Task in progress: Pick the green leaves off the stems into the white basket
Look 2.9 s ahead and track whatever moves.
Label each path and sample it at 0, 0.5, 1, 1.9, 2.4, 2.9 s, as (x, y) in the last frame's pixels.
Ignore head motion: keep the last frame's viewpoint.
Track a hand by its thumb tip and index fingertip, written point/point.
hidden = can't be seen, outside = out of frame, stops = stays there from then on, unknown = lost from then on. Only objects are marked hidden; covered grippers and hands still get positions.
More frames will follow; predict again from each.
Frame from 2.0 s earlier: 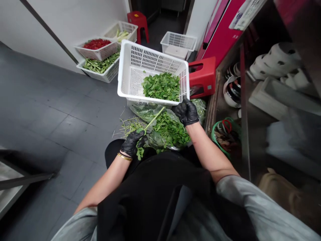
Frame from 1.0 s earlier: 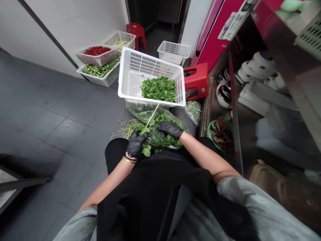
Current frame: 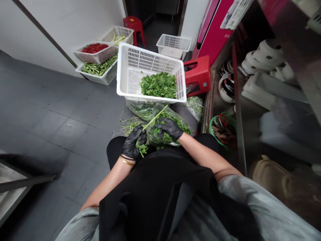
pile of picked green leaves: (159, 86) (159, 86) (159, 86) (159, 86) (152, 84) (146, 82)
leafy green stem: (149, 124) (155, 124) (152, 125) (122, 109) hidden hidden
left hand: (142, 130)/(142, 128) (149, 131)/(147, 131) (144, 131)/(146, 135) (126, 115)/(125, 116) (122, 109)/(119, 107) (127, 107)/(127, 106)
right hand: (159, 122)/(161, 121) (146, 134)/(146, 130) (160, 123)/(163, 126) (160, 84)/(160, 89) unknown

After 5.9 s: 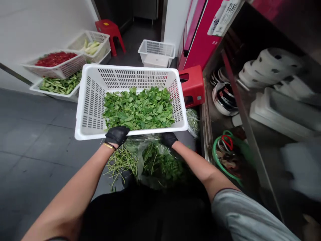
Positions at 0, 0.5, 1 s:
clear plastic bag of leafy greens: hidden (173, 195) (173, 185)
left hand: (128, 137)/(129, 135) (150, 177)/(148, 160) unknown

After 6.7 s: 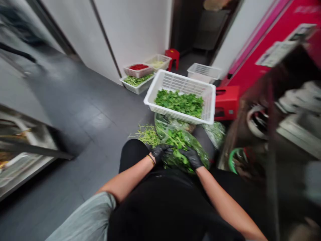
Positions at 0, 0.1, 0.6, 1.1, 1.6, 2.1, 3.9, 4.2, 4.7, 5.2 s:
leafy green stem: hidden (177, 151) (172, 148) (164, 141) (168, 144) (168, 148) (159, 130) (165, 136) (177, 148) (173, 142)
left hand: (175, 152)/(177, 153) (176, 148)/(177, 149) (173, 146)/(173, 147) (172, 145)/(171, 143) (176, 154)/(173, 152) (176, 157)/(174, 156) (163, 135)/(161, 137) (167, 143)/(165, 141) (174, 152)/(172, 159) unknown

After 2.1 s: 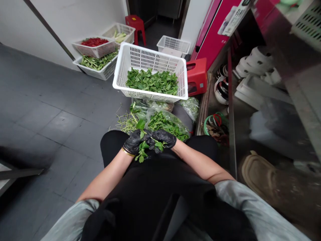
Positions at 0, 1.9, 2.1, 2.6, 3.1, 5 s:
leafy green stem: (141, 131) (128, 114) (136, 119) (149, 127) (144, 123) (134, 123)
left hand: (150, 136)/(149, 135) (133, 119)/(132, 121) (139, 126)/(138, 124) (147, 132)/(147, 139) unknown
right hand: (152, 136)/(152, 140) (139, 100)/(141, 104) (139, 117)/(141, 116) (150, 130)/(150, 126) (151, 109)/(153, 112) (146, 126)/(147, 125)

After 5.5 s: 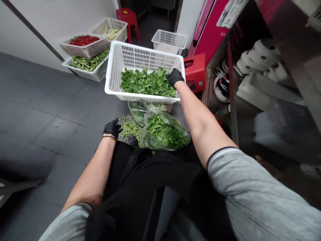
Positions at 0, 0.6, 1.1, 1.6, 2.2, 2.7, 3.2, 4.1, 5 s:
leafy green stem: hidden hidden (169, 121) (148, 141) (149, 146) (141, 141) (144, 143) (143, 139) (132, 120)

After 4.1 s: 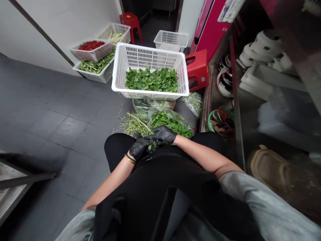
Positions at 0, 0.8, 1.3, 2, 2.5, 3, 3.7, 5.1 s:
leafy green stem: (146, 128) (137, 113) hidden hidden hidden hidden hidden hidden
leafy green stem: hidden hidden hidden hidden hidden hidden (159, 117) (181, 120)
right hand: (147, 139)/(153, 138) (141, 117)/(146, 118) (171, 68)/(171, 70) (162, 121)/(159, 120) (170, 120)/(167, 118) (167, 122)/(164, 120) (163, 125)/(162, 118) (179, 117)/(181, 122)

